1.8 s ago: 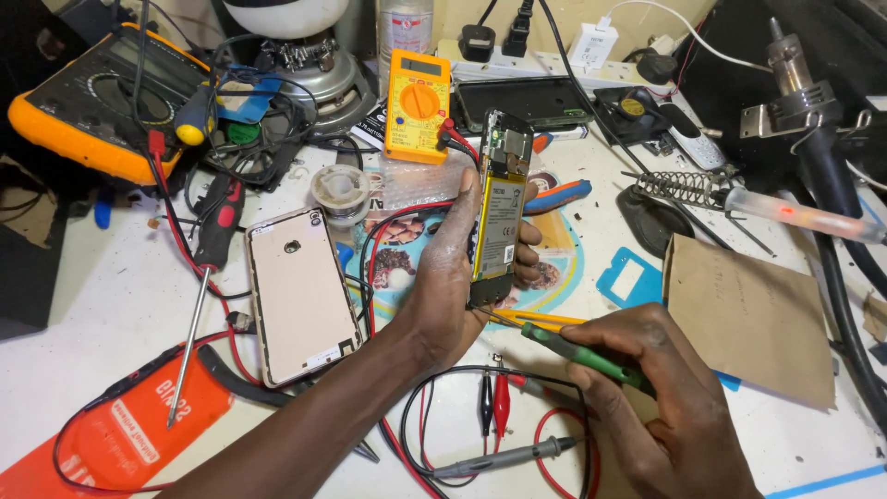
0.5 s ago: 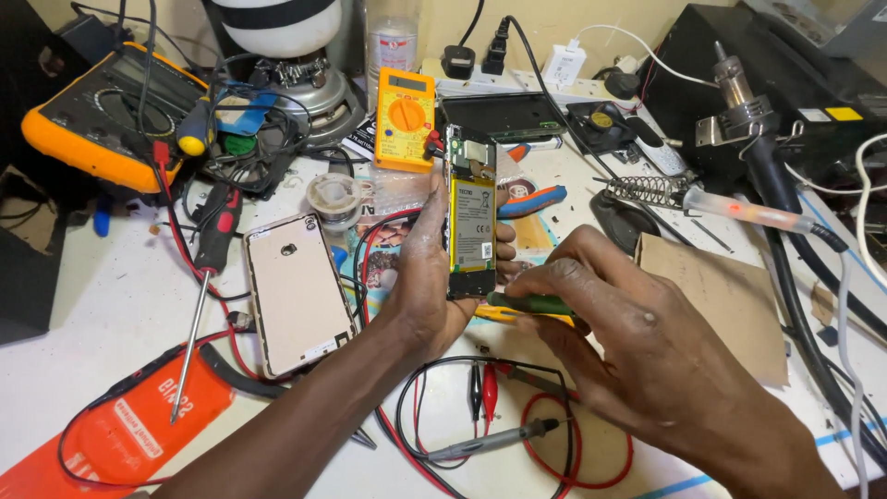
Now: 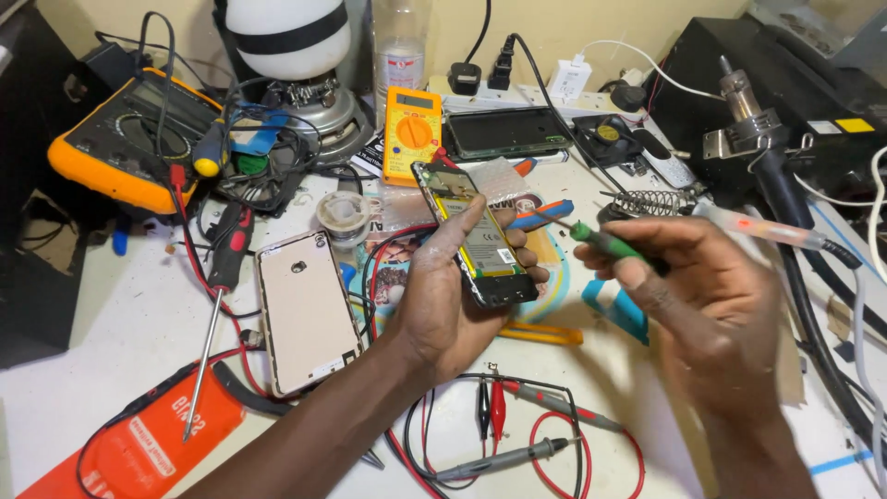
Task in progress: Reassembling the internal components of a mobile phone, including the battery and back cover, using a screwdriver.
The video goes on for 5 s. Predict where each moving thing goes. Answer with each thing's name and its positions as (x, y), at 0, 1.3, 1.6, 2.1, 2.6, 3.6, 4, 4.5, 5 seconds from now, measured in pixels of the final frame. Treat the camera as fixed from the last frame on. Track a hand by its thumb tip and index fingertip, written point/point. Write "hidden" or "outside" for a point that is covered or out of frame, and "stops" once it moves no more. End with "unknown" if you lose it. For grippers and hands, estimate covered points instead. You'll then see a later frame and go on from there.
opened phone with yellow-edged battery: (474, 236) (507, 241) (500, 246) (482, 239) (487, 237) (501, 237) stops
small green screwdriver: (599, 241) (587, 419) (588, 401) (680, 260) (642, 284) (663, 281) (664, 280) (661, 283) (653, 289)
left hand: (477, 199)/(513, 213) (531, 217)/(559, 253) (519, 221)/(542, 243) (522, 237)/(525, 210) (532, 243)/(537, 236) (553, 264)/(545, 217) (554, 265)/(546, 216) (555, 264)/(554, 214) (558, 258)/(561, 218)
right hand: (624, 274)/(619, 231) (544, 326)/(547, 312) (518, 355)/(542, 307) (668, 271)/(679, 250) (632, 287)/(630, 268) (663, 286)/(660, 266) (671, 287)/(666, 268) (677, 291)/(662, 274) (664, 297)/(649, 278)

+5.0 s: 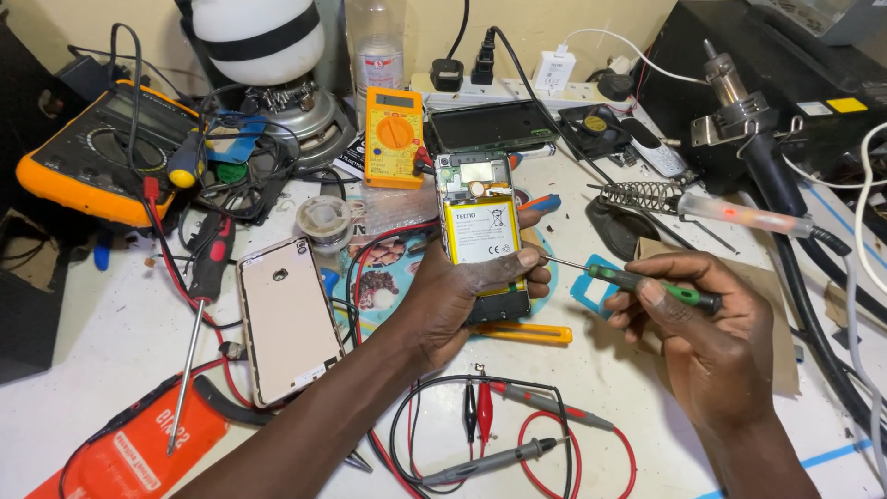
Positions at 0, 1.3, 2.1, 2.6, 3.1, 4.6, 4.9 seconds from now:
small green screwdriver: (638, 283) (589, 317) (565, 327) (560, 315) (546, 306) (628, 275) (620, 277)
left hand: (535, 256)/(541, 214) (444, 185)/(526, 210) (455, 189)/(529, 209) (444, 194)/(512, 197) (434, 189)/(508, 192) (512, 249)/(512, 205) (525, 272)/(515, 200)
right hand: (648, 291)/(634, 271) (595, 330)/(595, 306) (568, 339)/(569, 314) (570, 333)/(569, 305) (561, 325)/(547, 293) (624, 285)/(627, 269) (619, 289)/(618, 273)

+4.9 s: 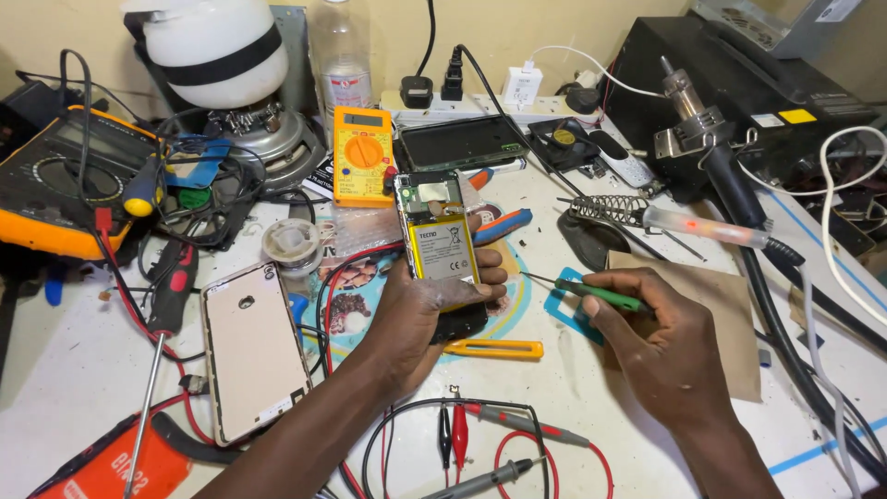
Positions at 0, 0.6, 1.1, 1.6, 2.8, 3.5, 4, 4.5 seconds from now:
small green screwdriver: (589, 291) (604, 295) (599, 298) (600, 300) (598, 304) (561, 334) stops
left hand: (492, 292)/(482, 218) (493, 277)/(493, 224) (497, 275)/(505, 223) (500, 278)/(503, 223) (498, 274)/(494, 223) (391, 208)/(481, 211) stops
right hand: (588, 304)/(587, 288) (605, 305)/(607, 285) (600, 310)/(601, 289) (596, 311)/(601, 291) (593, 313)/(600, 292) (554, 344)/(560, 322) (567, 338)/(573, 323) (558, 338)/(562, 325)

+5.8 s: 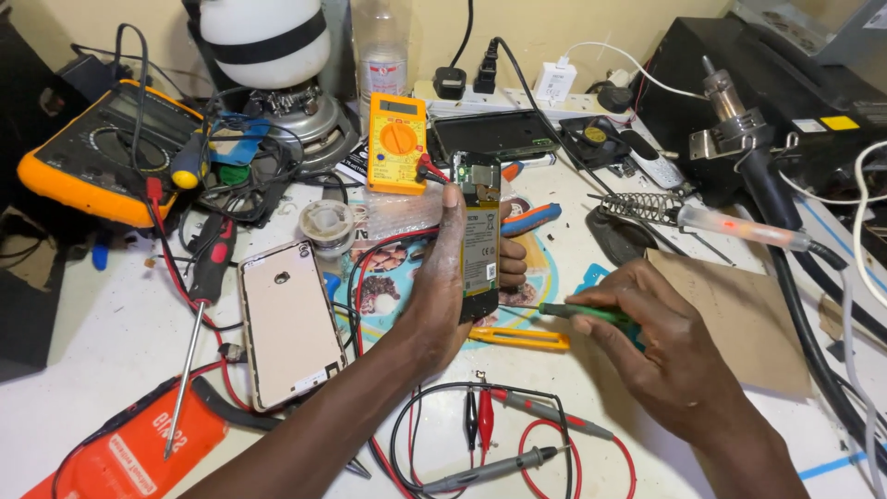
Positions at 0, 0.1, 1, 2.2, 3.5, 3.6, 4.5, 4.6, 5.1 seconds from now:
opened phone with yellow-edged battery: (478, 236) (478, 236) (477, 235) (708, 456) (447, 210) (428, 190) (483, 240) (479, 239) (474, 237)
small green screwdriver: (579, 313) (572, 312) (568, 311) (555, 353) (517, 421) (518, 432) (596, 302) (590, 313) (567, 337)
left hand: (444, 194)/(516, 206) (447, 194)/(516, 206) (447, 190)/(515, 212) outside/(747, 463) (488, 221)/(479, 193) (470, 198)/(470, 177) (485, 217)/(512, 221) (478, 213)/(514, 221) (471, 206)/(512, 225)
right hand: (584, 321)/(571, 299) (586, 312)/(579, 316) (576, 312)/(572, 312) (540, 363)/(552, 334) (497, 432)/(501, 412) (501, 443)/(511, 430) (611, 298)/(611, 286) (593, 312)/(596, 295) (578, 331)/(577, 333)

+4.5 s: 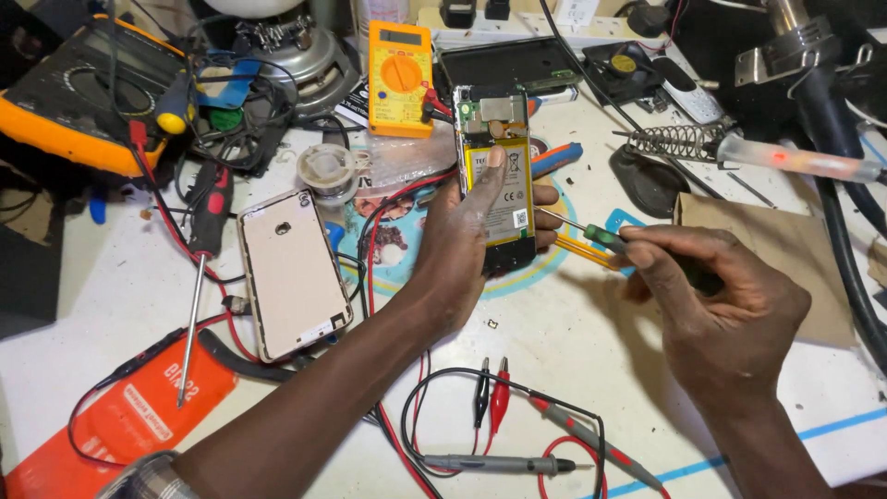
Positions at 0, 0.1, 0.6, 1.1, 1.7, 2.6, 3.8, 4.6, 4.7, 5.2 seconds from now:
small green screwdriver: (621, 245) (614, 255) (593, 271) (593, 270) (638, 263) (613, 262) (656, 244) (637, 237) (646, 241) (612, 273)
left hand: (499, 152)/(529, 159) (491, 148)/(531, 159) (483, 141)/(528, 164) (486, 143)/(530, 162) (488, 144)/(534, 154) (493, 146)/(535, 175) (484, 145)/(537, 182) (492, 149)/(545, 196) (465, 136)/(549, 192) (431, 133)/(549, 194)
right hand: (639, 240)/(639, 227) (618, 256)/(622, 237) (601, 276)/(599, 279) (595, 280)/(592, 281) (605, 278)/(608, 262) (593, 284)/(587, 261) (616, 265)/(618, 247) (597, 252)/(607, 240) (609, 255)/(612, 247) (584, 290)/(587, 271)

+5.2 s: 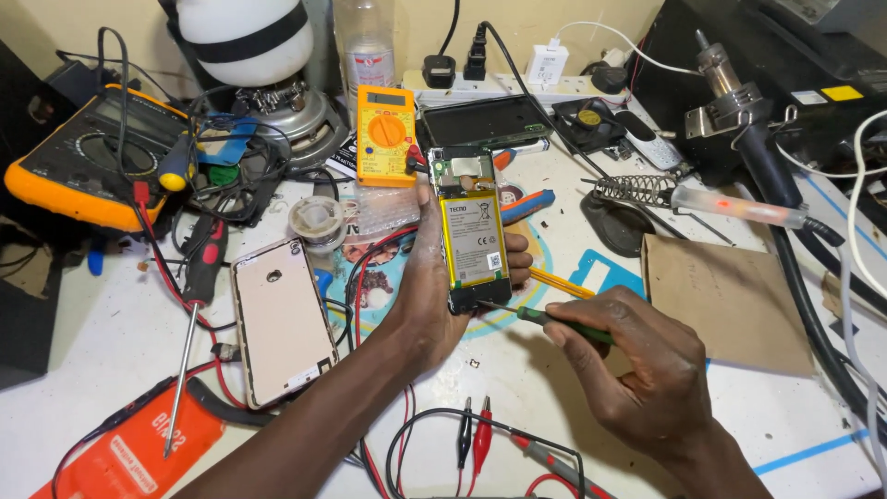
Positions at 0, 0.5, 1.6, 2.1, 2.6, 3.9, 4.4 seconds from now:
opened phone with yellow-edged battery: (470, 229) (473, 228) (480, 236) (661, 343) (569, 287) (394, 245) (393, 243)
small green screwdriver: (554, 322) (551, 320) (588, 290) stops
rose-gold phone back cover: (283, 322) (283, 322) (283, 322) (276, 324) (363, 299) (463, 264) (466, 269)
left hand: (411, 189)/(522, 240) (417, 191)/(524, 236) (514, 232)/(534, 235) (717, 425)/(739, 417) (633, 334)/(592, 274) (438, 279)/(431, 261) (440, 277)/(434, 260)
right hand: (553, 331)/(556, 312) (551, 333)/(550, 316) (559, 261)/(558, 249) (298, 328)/(364, 342) (432, 300)/(427, 302) (486, 262)/(467, 271) (487, 251)/(480, 271)

